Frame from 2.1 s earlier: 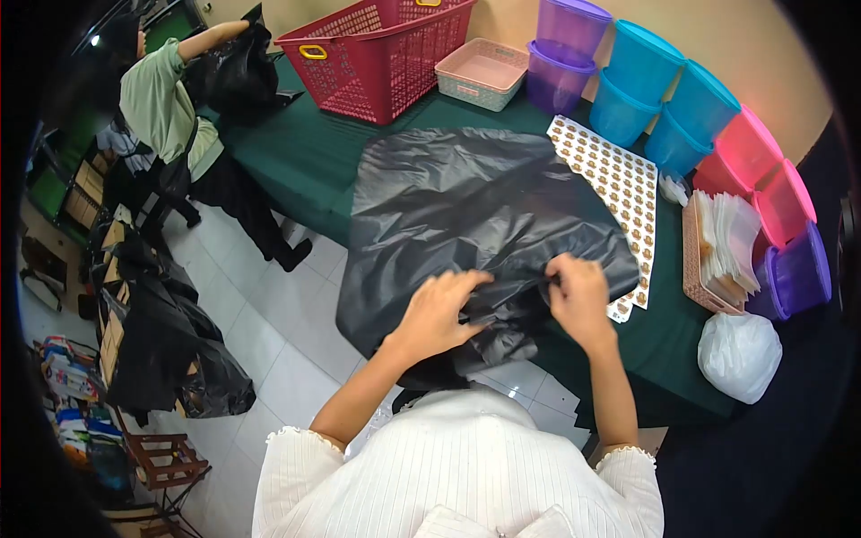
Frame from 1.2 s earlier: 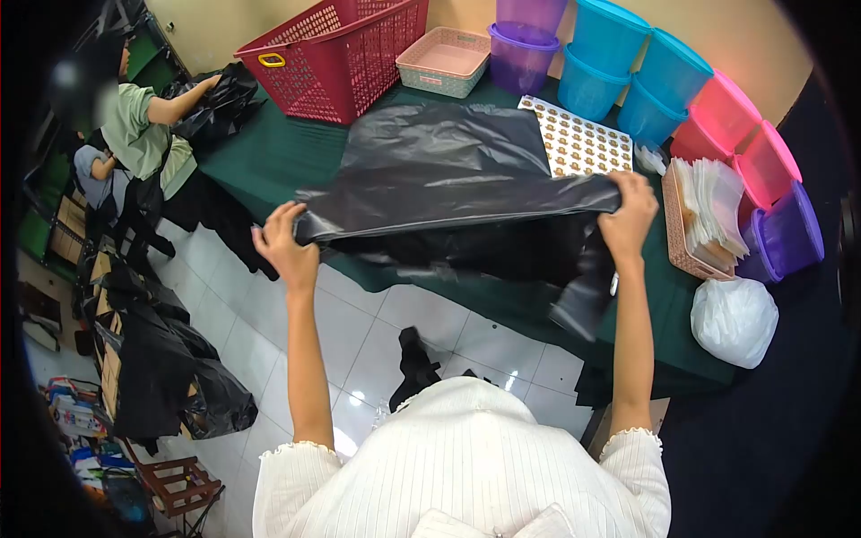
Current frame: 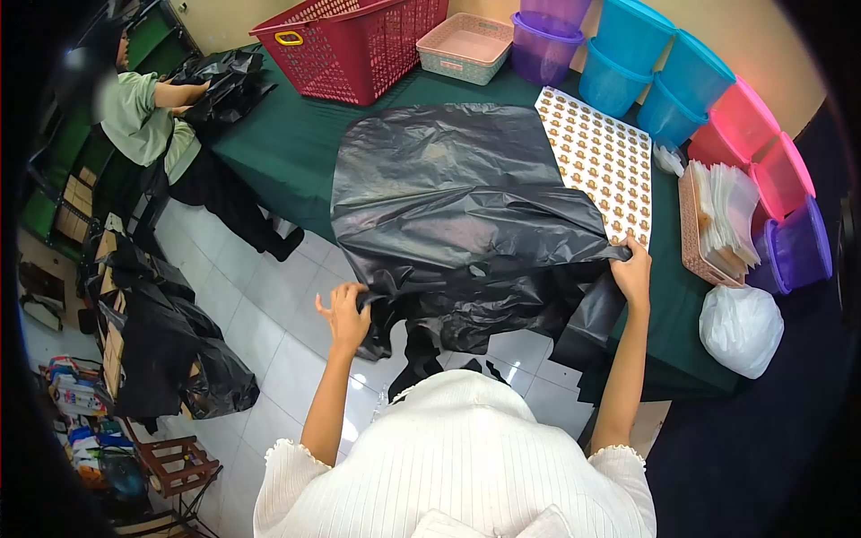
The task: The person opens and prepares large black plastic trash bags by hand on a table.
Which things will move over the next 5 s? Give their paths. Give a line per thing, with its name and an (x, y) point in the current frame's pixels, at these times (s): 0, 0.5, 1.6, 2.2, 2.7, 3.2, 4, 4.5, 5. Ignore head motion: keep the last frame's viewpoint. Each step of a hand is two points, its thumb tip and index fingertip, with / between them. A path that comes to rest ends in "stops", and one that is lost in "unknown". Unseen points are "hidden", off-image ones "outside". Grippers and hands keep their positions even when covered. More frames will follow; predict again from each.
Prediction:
large black plastic bag: (464, 222) (454, 227) (438, 155) (424, 117) (442, 129) (420, 92) (458, 145) (447, 160) (462, 97)
left hand: (365, 308)/(362, 291) (366, 282)/(342, 257) (376, 155)/(373, 166) (367, 111)/(381, 122) (347, 109)/(365, 110) (300, 94)/(310, 99) (320, 157)/(334, 159) (283, 207)/(297, 203) (248, 145)/(232, 131)
right hand: (611, 255)/(619, 250) (573, 255)/(578, 256) (535, 152)/(539, 158) (369, 162)/(380, 136) (376, 213)/(354, 188) (463, 120)/(490, 78) (575, 176)/(566, 163) (621, 213)/(641, 207) (652, 137)/(655, 129)

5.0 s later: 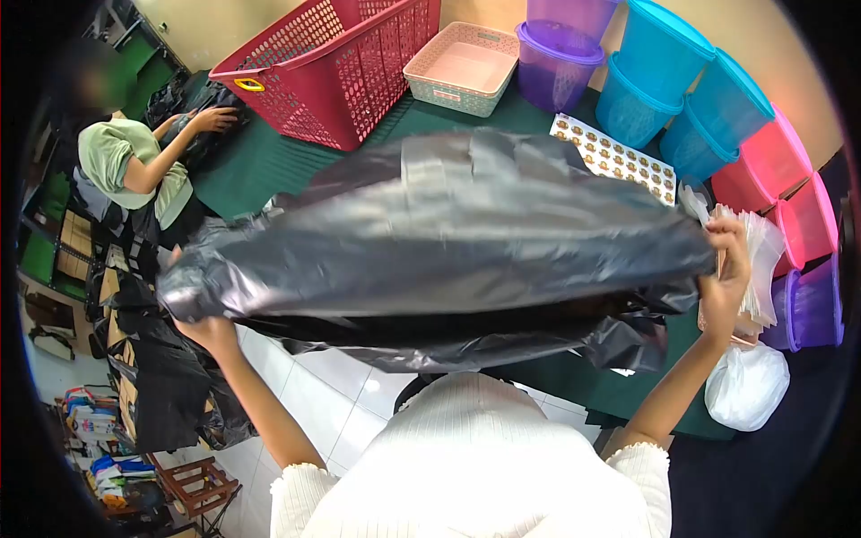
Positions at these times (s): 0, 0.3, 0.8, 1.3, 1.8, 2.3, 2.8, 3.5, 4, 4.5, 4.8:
large black plastic bag: (444, 249) (473, 285) (468, 302) (546, 20) (451, 334) (416, 374) (379, 319) (429, 241) (441, 228) (443, 271) (473, 287)
left hand: (204, 279)/(183, 265) (332, 409)/(317, 345) (295, 328)/(291, 328) (263, 217)/(233, 208) (242, 335)/(224, 331) (283, 422)/(264, 394) (300, 368)/(289, 336) (380, 145)/(366, 144) (369, 325)/(381, 315) (347, 313)/(363, 308) (322, 332)/(324, 314)
right hand: (695, 259)/(702, 249) (630, 368)/(621, 296) (662, 297)/(657, 292) (775, 220)/(778, 209) (647, 401)/(654, 410) (608, 474)/(621, 472) (451, 212)/(464, 198) (349, 112)/(358, 119) (415, 76)/(421, 80) (477, 173)/(480, 157) (553, 247)/(571, 229)

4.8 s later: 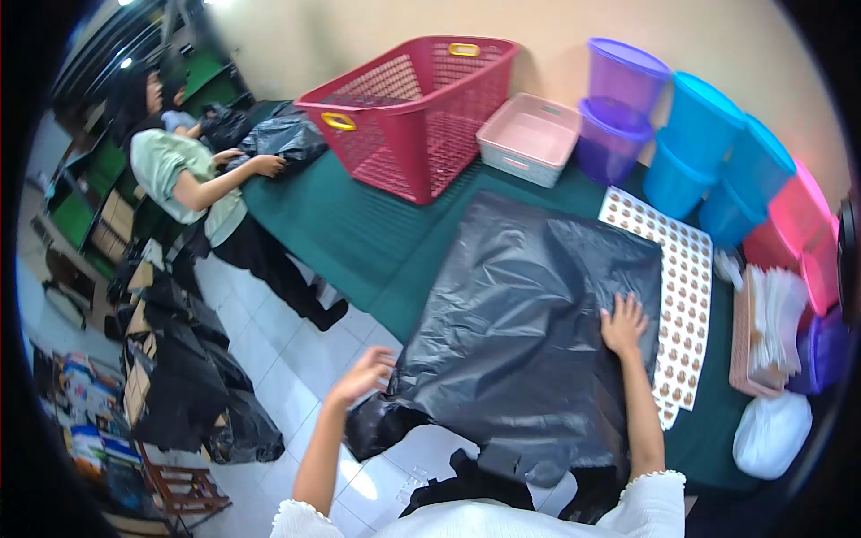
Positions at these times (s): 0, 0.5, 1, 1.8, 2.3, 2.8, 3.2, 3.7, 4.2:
large black plastic bag: (531, 343) (567, 343) (601, 317) (589, 342) (587, 378) (594, 383) (596, 370) (588, 361) (604, 357)
left hand: (387, 368)/(390, 352) (609, 284)/(605, 261) (589, 217)/(575, 203) (539, 385)/(542, 352) (503, 486)/(475, 441) (510, 445)/(495, 443) (503, 440)/(486, 428) (501, 378)/(494, 383) (446, 446)/(405, 432)
right hand: (606, 308)/(622, 293) (605, 309)/(621, 292) (637, 279)/(647, 261) (627, 380)/(634, 353) (642, 499)/(671, 479) (638, 455)/(666, 457) (625, 455)/(641, 436) (648, 378)/(652, 387) (701, 389)/(715, 364)

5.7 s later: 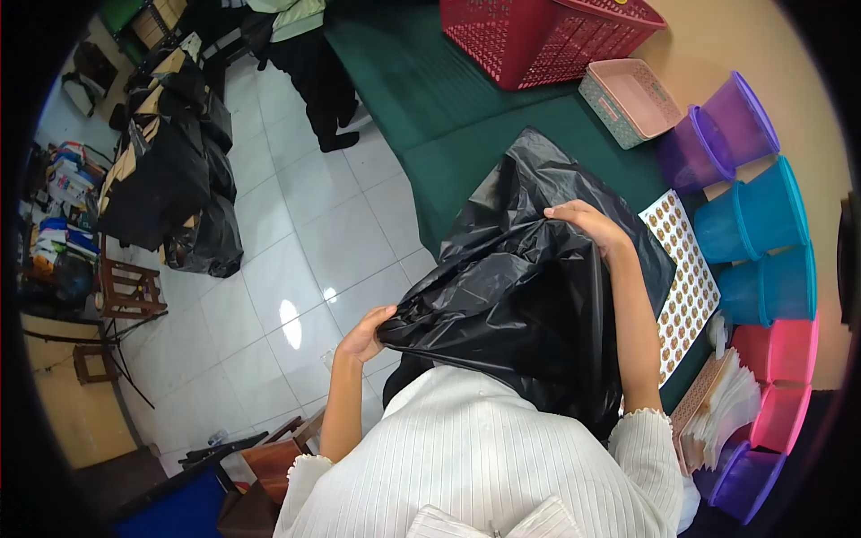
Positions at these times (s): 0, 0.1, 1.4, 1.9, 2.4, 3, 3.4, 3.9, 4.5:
large black plastic bag: (538, 282) (546, 282) (621, 387) (619, 402) (620, 402) (635, 396) (624, 360) (654, 349) (575, 321)
left hand: (395, 306)/(409, 308) (422, 311)/(398, 287) (607, 436)/(619, 455) (652, 443)/(653, 443) (692, 400)/(681, 387) (662, 407)/(670, 396) (668, 368)/(672, 351) (511, 286)/(511, 237) (450, 242)/(454, 242)
right hand: (546, 208)/(549, 211) (551, 202)/(557, 197) (524, 462)/(519, 456) (573, 460)/(577, 458) (600, 486)/(599, 467) (592, 467)/(590, 459) (597, 456)/(590, 448) (650, 426)/(663, 417) (662, 334)/(649, 343)

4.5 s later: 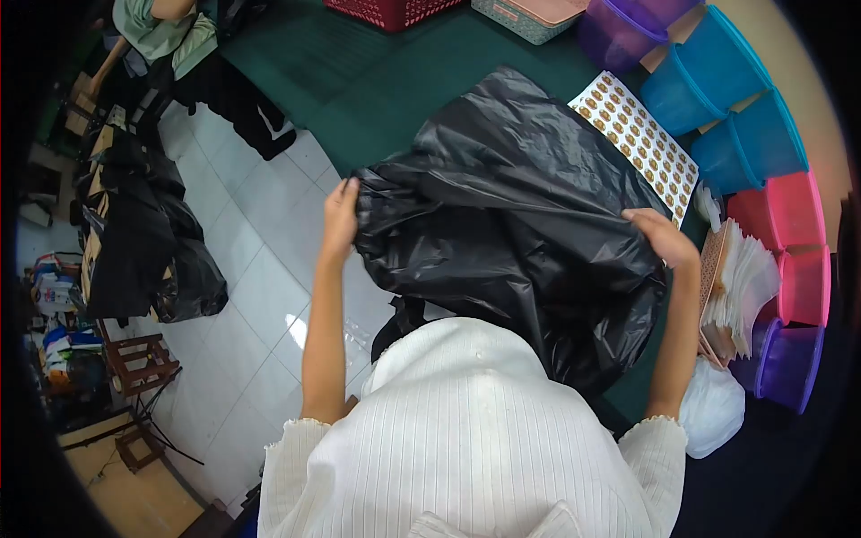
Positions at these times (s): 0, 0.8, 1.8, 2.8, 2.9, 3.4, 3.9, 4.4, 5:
large black plastic bag: (518, 222) (564, 224) (573, 208) (601, 179) (655, 141) (564, 205) (592, 198) (538, 245) (544, 230)
left hand: (357, 184)/(366, 184) (412, 228)/(375, 193) (358, 122)/(377, 111) (379, 45)/(395, 29) (379, 0)/outside (396, 151)/(362, 112) (401, 84)/(412, 63) (380, 184)/(390, 169) (445, 223)/(460, 178)
right hand: (629, 210)/(619, 225) (618, 350)/(635, 347) (670, 344)/(670, 325) (741, 300)/(747, 287) (780, 300)/(787, 282) (628, 352)/(689, 341) (698, 309)/(710, 295) (625, 355)/(621, 337) (596, 334)/(646, 319)

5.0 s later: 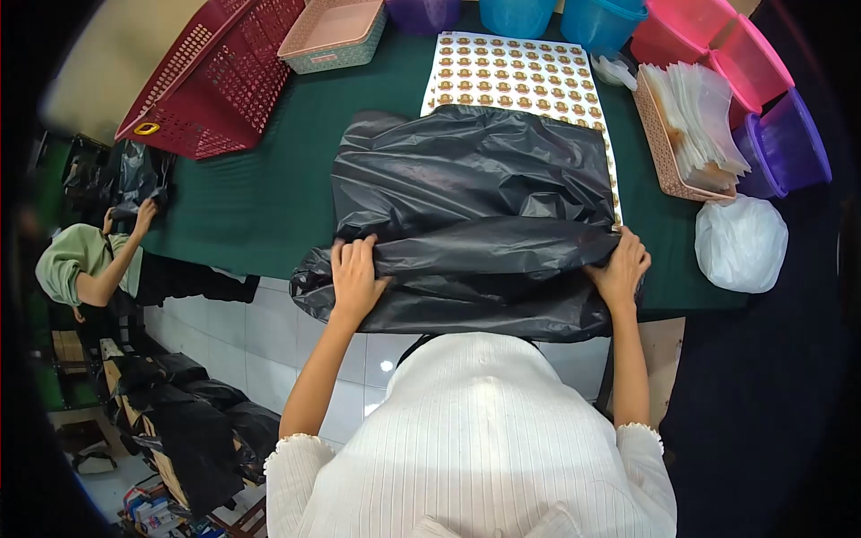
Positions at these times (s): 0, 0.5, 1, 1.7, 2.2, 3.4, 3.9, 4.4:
large black plastic bag: (471, 222) (473, 226) (463, 205) (459, 242) (492, 230) (481, 225) (476, 222) (455, 195)
left hand: (391, 276)/(373, 235) (366, 215)/(345, 213) (319, 269)/(325, 276) (311, 324)/(327, 308) (348, 326)/(361, 317) (322, 302)/(344, 289) (365, 282)/(310, 276) (267, 282)/(255, 266)
right hand: (587, 268)/(622, 222) (630, 234)/(631, 211) (626, 249)/(627, 257) (628, 275)/(615, 262) (641, 291)/(627, 279) (634, 290)/(627, 277) (596, 255)/(657, 258) (674, 215)/(671, 216)

